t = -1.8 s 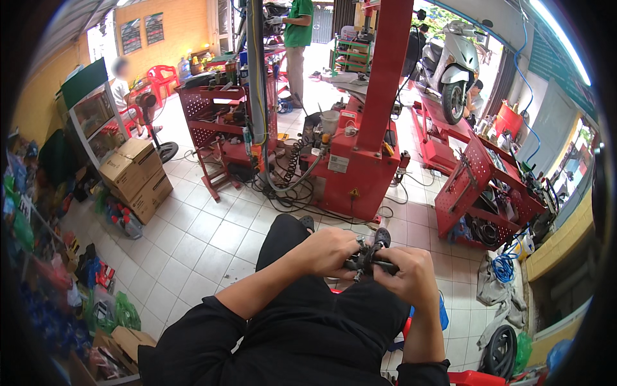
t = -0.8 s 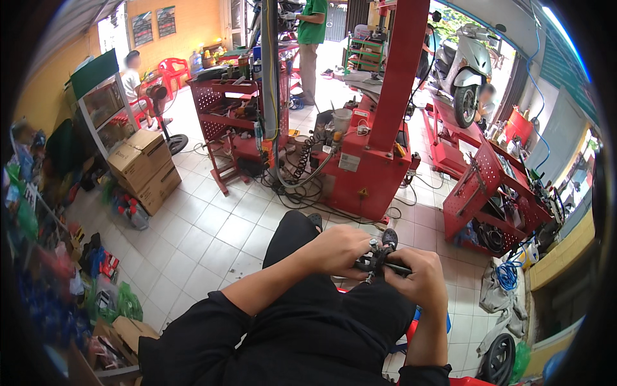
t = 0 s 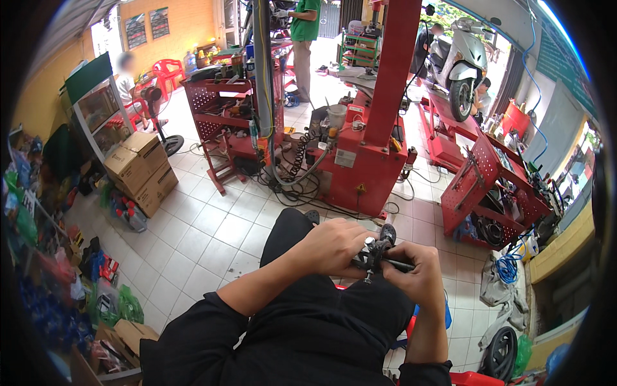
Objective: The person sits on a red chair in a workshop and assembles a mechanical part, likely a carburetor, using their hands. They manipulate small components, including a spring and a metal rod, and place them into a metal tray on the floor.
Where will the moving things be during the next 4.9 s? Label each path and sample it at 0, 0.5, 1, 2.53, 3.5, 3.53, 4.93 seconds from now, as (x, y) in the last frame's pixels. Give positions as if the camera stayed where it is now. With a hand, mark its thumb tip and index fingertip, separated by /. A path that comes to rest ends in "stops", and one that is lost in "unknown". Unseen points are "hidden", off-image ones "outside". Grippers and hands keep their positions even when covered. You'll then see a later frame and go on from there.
metal rotor assembly with shaft: (371, 256) (358, 249) (355, 247) (361, 229) (338, 259) stops
left hand: (366, 270)/(374, 240) (349, 262)/(357, 227) (343, 265)/(351, 231) (359, 246)/(349, 250) (348, 291)/(347, 292) (349, 290)/(348, 292) (357, 289)/(353, 289)
right hand: (384, 264)/(388, 257) (371, 258)/(374, 247) (370, 257)/(372, 247) (367, 226)/(372, 236) (340, 266)/(342, 270) (340, 267)/(342, 271) (352, 273)/(361, 267)

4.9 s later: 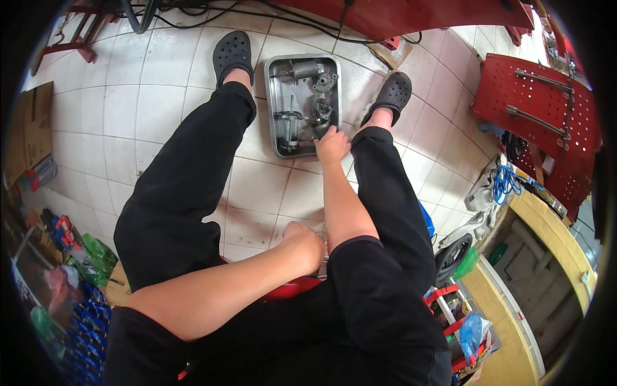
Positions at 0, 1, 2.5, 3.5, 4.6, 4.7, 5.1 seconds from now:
dark cylindrical motor casing: (324, 132) (351, 162) (298, 223) (305, 225) stops
left hand: (310, 267)/(306, 251) (348, 165)/(337, 184) (300, 232)/(300, 229) (293, 233)/(295, 228) (292, 231)/(292, 227) stops
right hand: (317, 141)/(332, 133) (349, 163)/(357, 165) (321, 116)/(330, 106) (311, 127)/(312, 122) (334, 118)/(337, 117) (334, 119)/(338, 117) (322, 115)/(331, 111)

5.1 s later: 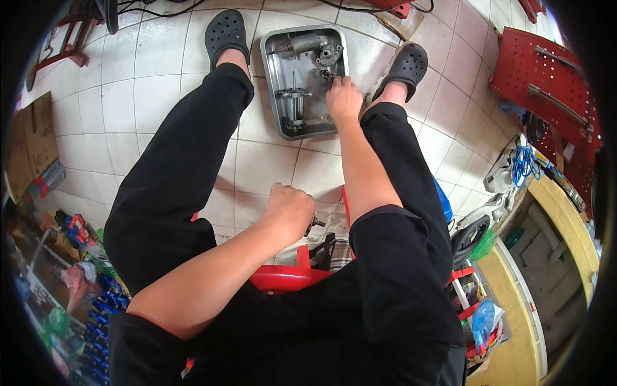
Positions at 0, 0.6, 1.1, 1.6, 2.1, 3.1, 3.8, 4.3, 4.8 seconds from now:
dark cylindrical motor casing: (306, 217) (317, 244) (312, 231) (324, 115) (334, 82) (342, 86) stops
gray cast metal end bracket: (327, 76) (360, 92) (409, 112) (412, 107) (422, 110) (422, 110) (419, 111) (416, 110) (431, 119)
left hand: (293, 220)/(296, 215) (305, 212)/(308, 196) (294, 185)/(289, 159) (300, 103)/(282, 89) (304, 78)/(308, 66) (320, 107)/(320, 93) (318, 113)/(318, 97) (311, 126)/(307, 118) (334, 108)/(331, 98)
right hand: (329, 90)/(338, 86) (374, 87)/(379, 100) (438, 109)/(424, 122) (421, 102)/(418, 121) (432, 107)/(424, 136) (435, 105)/(430, 139) (429, 105)/(425, 137) (426, 110)/(419, 138) (443, 115)/(429, 143)

